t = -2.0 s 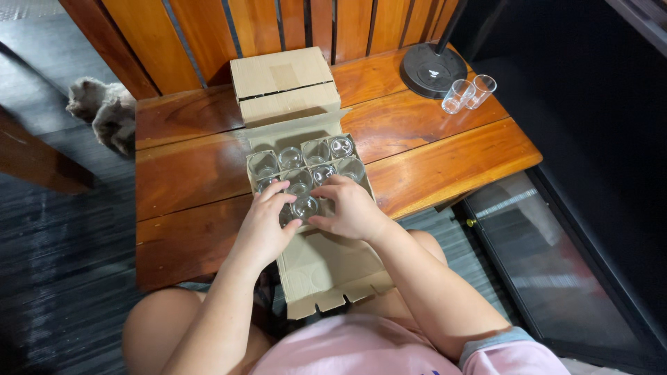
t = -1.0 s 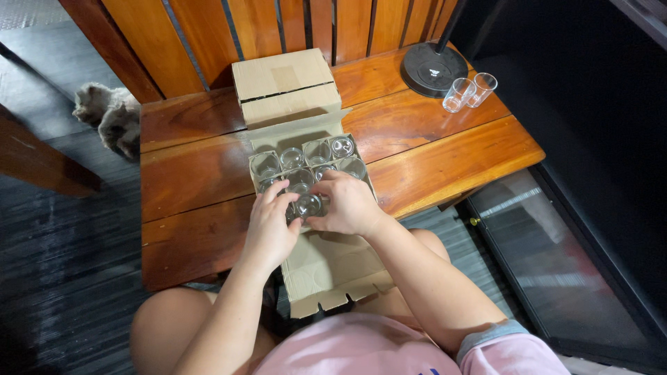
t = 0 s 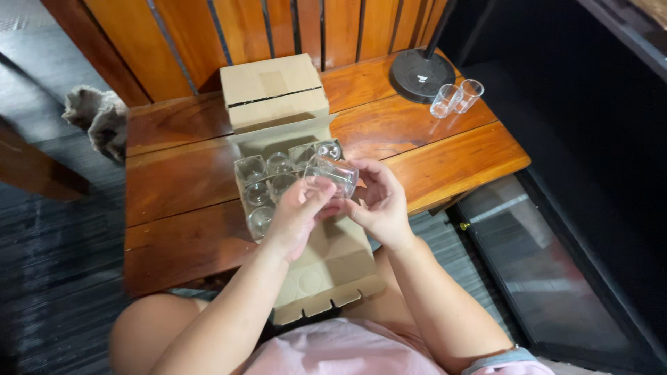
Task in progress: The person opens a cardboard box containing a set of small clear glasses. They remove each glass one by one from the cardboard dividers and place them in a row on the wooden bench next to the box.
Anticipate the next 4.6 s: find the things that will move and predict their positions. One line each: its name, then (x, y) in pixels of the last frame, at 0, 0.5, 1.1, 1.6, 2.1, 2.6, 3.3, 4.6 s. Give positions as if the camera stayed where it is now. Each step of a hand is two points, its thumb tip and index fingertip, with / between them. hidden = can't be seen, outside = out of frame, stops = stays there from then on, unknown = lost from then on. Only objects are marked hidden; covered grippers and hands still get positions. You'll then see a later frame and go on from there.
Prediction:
small clear glass: (332, 176) (384, 154) (425, 119) (424, 108) stops
left hand: (334, 192)/(333, 189) (397, 175)/(379, 144) (438, 135)/(424, 112) (444, 122)/(427, 100) (450, 115)/(424, 93) (448, 122)/(431, 100) (260, 214)/(258, 198) (259, 238)/(251, 215)
right hand: (336, 208)/(353, 169) (383, 177)/(409, 156) (422, 138)/(444, 121) (429, 115)/(442, 108) (428, 106)/(442, 101) (427, 117)/(437, 107) (324, 186)/(326, 174) (283, 236)/(279, 211)

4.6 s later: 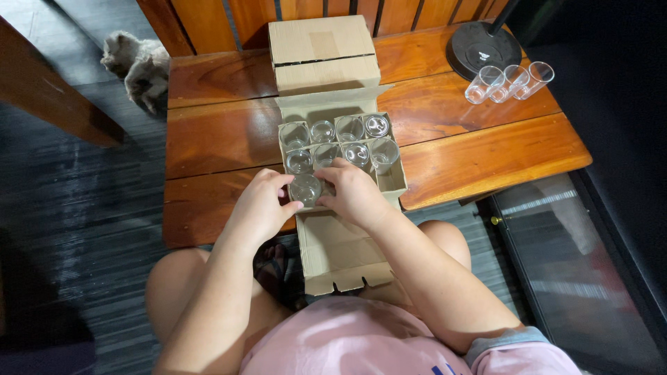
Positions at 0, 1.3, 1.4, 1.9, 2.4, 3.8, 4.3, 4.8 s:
small clear glass: (304, 190) (307, 184) (310, 180) (404, 126) (452, 99) (456, 86) stops
left hand: (298, 210)/(292, 185) (303, 209)/(295, 177) (308, 206)/(301, 171) (402, 151)/(407, 104) (461, 115)/(461, 83) (480, 96)/(451, 76) (396, 133)/(391, 116) (380, 177)/(372, 147)
right hand: (321, 210)/(318, 185) (321, 208)/(321, 178) (324, 205)/(326, 174) (403, 152)/(426, 121) (453, 114)/(477, 92) (463, 99)/(472, 97) (407, 149)/(411, 133) (385, 178)/(393, 146)

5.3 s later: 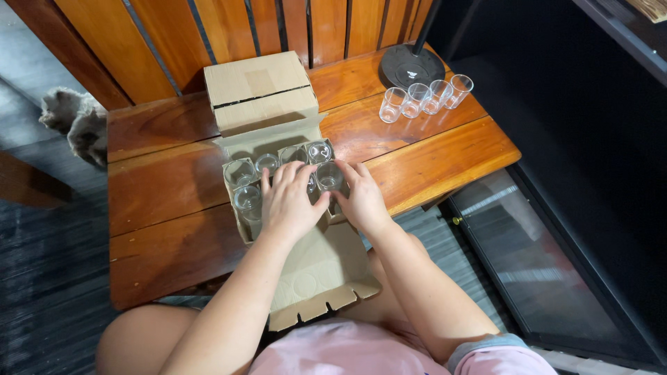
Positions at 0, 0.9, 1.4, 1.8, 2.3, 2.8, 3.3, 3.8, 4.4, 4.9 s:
small clear glass: (329, 177) (330, 177) (331, 177) (331, 180) (347, 165) (424, 134) (463, 124) (473, 110) (475, 105) (471, 105)
left hand: (328, 201)/(315, 175) (326, 200)/(315, 175) (327, 200)/(316, 176) (327, 200)/(318, 177) (348, 189)/(343, 156) (424, 154)/(414, 125) (468, 139)/(460, 120) (478, 142)/(470, 112) (478, 140)/(472, 109) (428, 168)/(430, 146)
right hand: (336, 202)/(336, 169) (337, 202)/(335, 167) (335, 203)/(338, 170) (331, 204)/(341, 175) (344, 186)/(363, 161) (419, 154)/(447, 131) (455, 134)/(485, 123) (467, 114)/(497, 103) (472, 111)/(504, 99) (462, 126)/(477, 117)

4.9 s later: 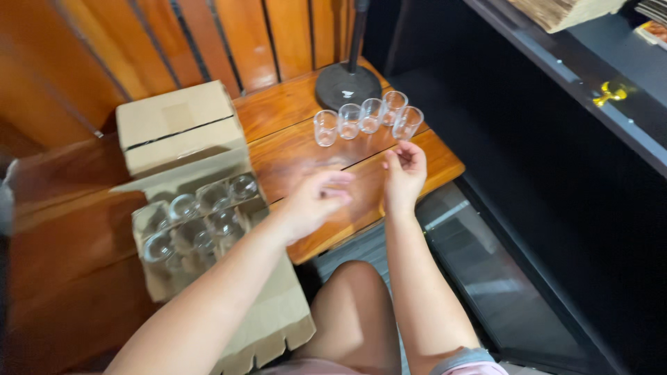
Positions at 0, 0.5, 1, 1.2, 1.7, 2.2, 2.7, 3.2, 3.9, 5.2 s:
small clear glass: (225, 223) (225, 223) (223, 227) (225, 224) (225, 223) (226, 222) (228, 222) (232, 223) (260, 199) (384, 140)
left hand: (351, 202)/(354, 177) (215, 238)/(212, 220) (219, 244)/(210, 227) (220, 244)/(211, 225) (219, 245)/(211, 224) (218, 246)/(211, 224) (219, 246)/(213, 225) (222, 246)/(215, 225) (230, 212)/(254, 213) (388, 159)/(381, 137)
right hand: (390, 151)/(403, 141) (257, 220)/(262, 204) (232, 247)/(229, 219) (234, 248)/(232, 218) (231, 249)/(232, 216) (230, 250)/(232, 217) (230, 251)/(233, 217) (230, 250)/(234, 218) (242, 229)/(268, 188) (373, 157)/(397, 138)

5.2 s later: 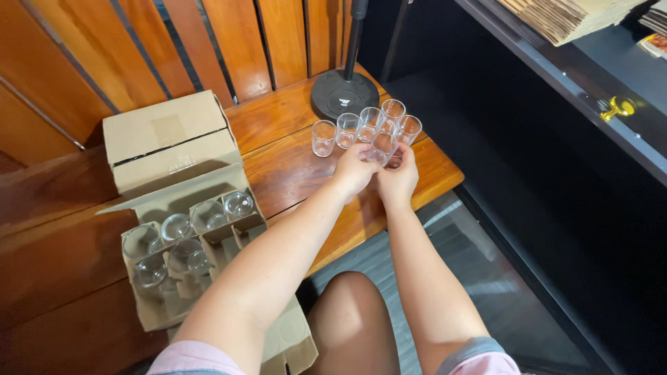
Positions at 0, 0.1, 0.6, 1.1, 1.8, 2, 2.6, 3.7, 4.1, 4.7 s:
left hand: (386, 168)/(379, 144) (390, 167)/(379, 143) (392, 157)/(381, 136) (393, 174)/(388, 153) (189, 250)/(183, 234) (187, 280)/(174, 253) (189, 274)/(173, 250) (195, 281)/(177, 249) stops
right hand: (371, 166)/(395, 146) (372, 161)/(396, 143) (371, 151)/(397, 138) (374, 154)/(399, 147) (252, 219)/(258, 206) (209, 268)/(204, 243) (201, 276)/(199, 241) (206, 273)/(204, 241) stops

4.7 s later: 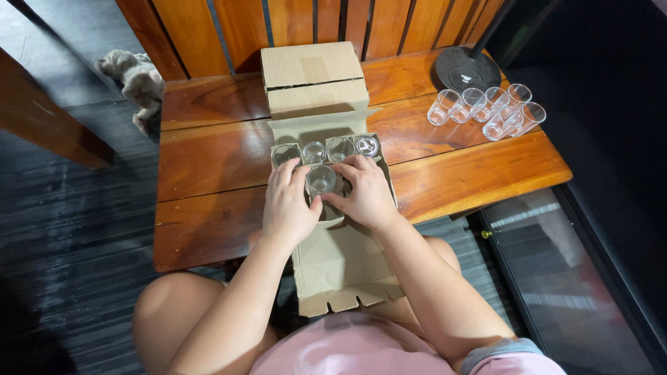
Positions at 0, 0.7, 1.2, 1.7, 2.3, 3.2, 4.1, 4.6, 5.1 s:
small clear glass: (321, 181) (327, 170) (382, 146) (458, 136) (484, 121) (486, 120) (476, 124) stops
left hand: (317, 205)/(308, 177) (327, 195)/(319, 164) (381, 168)/(371, 133) (454, 153)/(453, 122) (486, 143)/(479, 117) (491, 139)/(476, 114) (307, 173)/(305, 159) (288, 201)/(281, 178) (292, 199)/(284, 180)
right hand: (328, 204)/(333, 175) (331, 197)/(340, 165) (379, 171)/(396, 134) (440, 158)/(473, 133) (467, 139)/(497, 124) (475, 132)/(500, 132) (358, 171)/(364, 164) (297, 204)/(302, 176) (301, 205)/(304, 174)

